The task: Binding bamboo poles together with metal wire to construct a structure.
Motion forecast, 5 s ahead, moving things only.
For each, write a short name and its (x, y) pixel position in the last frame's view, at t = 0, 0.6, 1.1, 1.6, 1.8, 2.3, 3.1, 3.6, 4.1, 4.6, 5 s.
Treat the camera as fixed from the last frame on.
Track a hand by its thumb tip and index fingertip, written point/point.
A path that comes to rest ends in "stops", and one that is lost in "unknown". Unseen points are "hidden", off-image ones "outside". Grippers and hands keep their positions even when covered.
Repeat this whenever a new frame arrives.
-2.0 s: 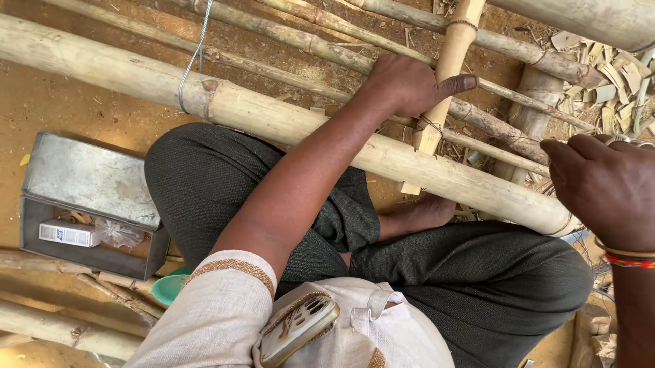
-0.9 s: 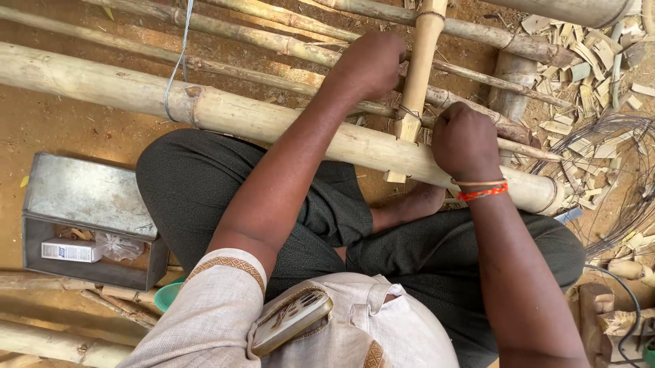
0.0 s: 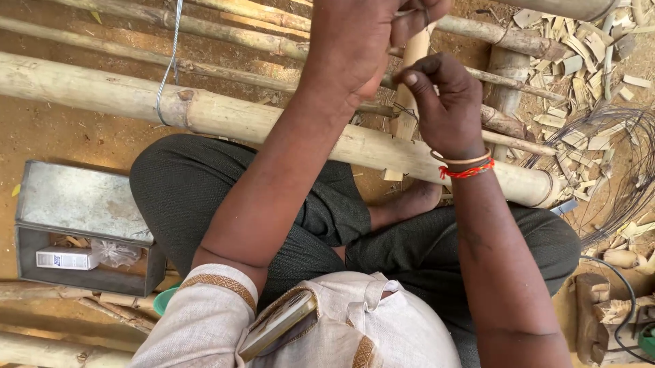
thin dark metal binding wire: (418, 56) (424, 94) (432, 88) (424, 99) (423, 95) (419, 88) (425, 83) (443, 81) (449, 72) (444, 80) (439, 89)
left hand: outside/(427, 5) (404, 82)/(401, 78) (406, 84)/(402, 80) (405, 81)/(391, 86) (401, 76)/(388, 82) (391, 73)/(380, 78) (390, 18)/(401, 35) (429, 29)/(441, 34) (454, 48)/(458, 44) (443, 51)/(448, 52) (447, 81)/(450, 76)
right hand: (413, 73)/(415, 67) (463, 122)/(476, 130) (474, 118)/(482, 118) (439, 115)/(447, 120) (433, 106)/(437, 108) (423, 99)/(437, 106) (455, 128)/(470, 134) (457, 57)/(469, 74) (458, 72)/(465, 52) (451, 77)/(462, 85) (449, 98)/(453, 85)

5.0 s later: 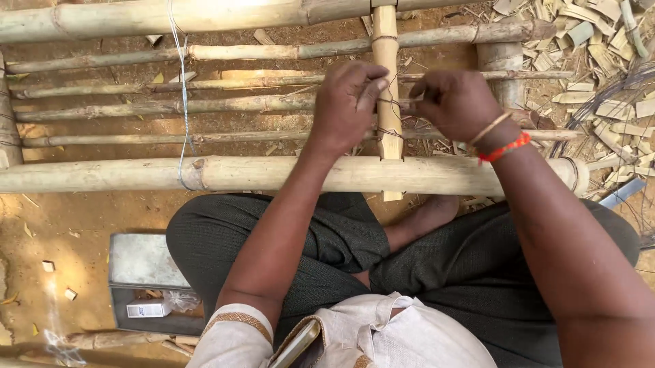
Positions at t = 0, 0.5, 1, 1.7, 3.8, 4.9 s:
thin dark metal binding wire: (394, 101) (397, 87) (399, 99) (413, 96) (364, 56) hidden
left hand: (395, 94)/(398, 88) (399, 110)/(396, 110) (403, 90)/(400, 95) (409, 101)/(407, 103) (368, 52)/(364, 49) (331, 50)/(324, 44)
right hand: (408, 106)/(410, 93) (393, 75)/(393, 74) (405, 95)/(418, 102) (424, 65)/(428, 78) (370, 70)/(373, 62) (311, 44)/(313, 44)

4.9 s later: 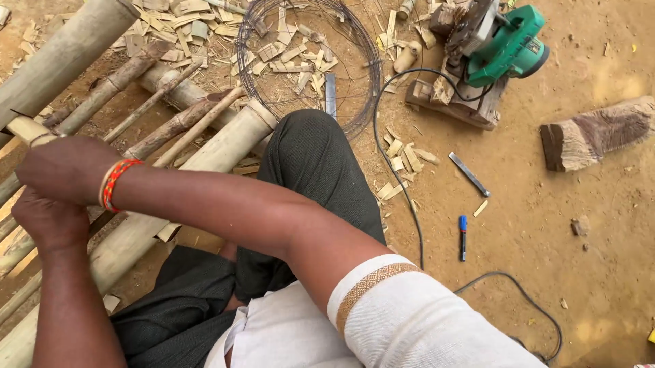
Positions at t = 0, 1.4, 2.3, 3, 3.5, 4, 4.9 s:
thin dark metal binding wire: hidden (65, 165) (11, 187) stops
left hand: (75, 171)/(68, 172) (46, 162)/(44, 162) (96, 244)/(40, 234) (37, 216)/(40, 236) (95, 209)/(69, 200) (76, 195)/(62, 202) (58, 189)/(53, 192)
right hand: (50, 180)/(58, 180) (154, 159)/(150, 154) (127, 149)/(118, 144) (142, 150)/(142, 142) (176, 142)/(186, 134) (152, 138)/(157, 134) (124, 141)/(136, 136)

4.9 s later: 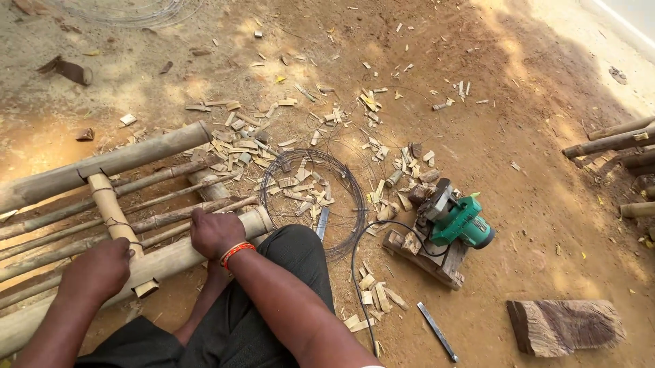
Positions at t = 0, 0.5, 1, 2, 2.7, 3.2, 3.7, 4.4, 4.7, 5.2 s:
left hand: (129, 250)/(122, 253) (137, 232)/(113, 249) (145, 230)/(122, 239) (168, 234)/(167, 224) (165, 240)/(160, 242) (164, 228)/(153, 240) (148, 228)/(141, 231) (172, 229)/(170, 230) (165, 216)/(159, 228) (122, 235)/(116, 237)
right hand: (193, 221)/(200, 221) (194, 223)/(200, 224) (201, 220)/(208, 218) (175, 232)/(178, 228) (172, 244)/(189, 242) (207, 223)/(198, 222) (207, 221)/(198, 217) (195, 231)/(185, 228) (205, 223)/(199, 218) (210, 232)/(207, 229)

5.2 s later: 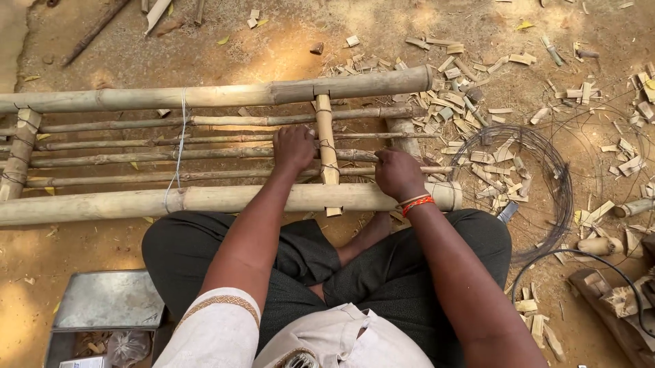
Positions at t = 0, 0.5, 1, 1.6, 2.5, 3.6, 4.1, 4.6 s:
thin dark metal binding wire: (329, 147) (337, 150) (338, 150) (344, 146) (353, 147) (358, 156) stops
left hand: (311, 131)/(305, 130) (321, 141)/(320, 144) (327, 135)/(326, 134) (314, 109)/(319, 110) (335, 136)/(334, 129) (338, 135)/(340, 138) (335, 140)/(332, 150) (333, 142)/(327, 146)
right hand: (378, 162)/(376, 158) (356, 149)/(353, 146) (369, 159)/(366, 157) (388, 150)/(390, 152) (382, 128)/(386, 123) (380, 154)/(372, 160) (367, 155)/(370, 155) (362, 154)/(367, 158)

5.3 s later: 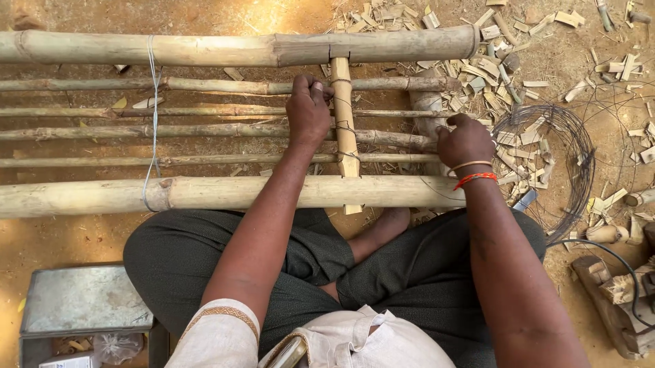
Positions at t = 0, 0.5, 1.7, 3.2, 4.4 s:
thin dark metal binding wire: (374, 121) (368, 144) (338, 73) (357, 123) (360, 120)
left hand: (318, 82)/(321, 83) (313, 80)/(317, 82) (348, 95)/(351, 84) (359, 124)/(358, 135) (340, 123)/(338, 113)
right hand: (439, 131)/(450, 124) (398, 208)/(413, 214) outside/(333, 11) (347, 118)/(340, 116) (359, 97)/(364, 105)

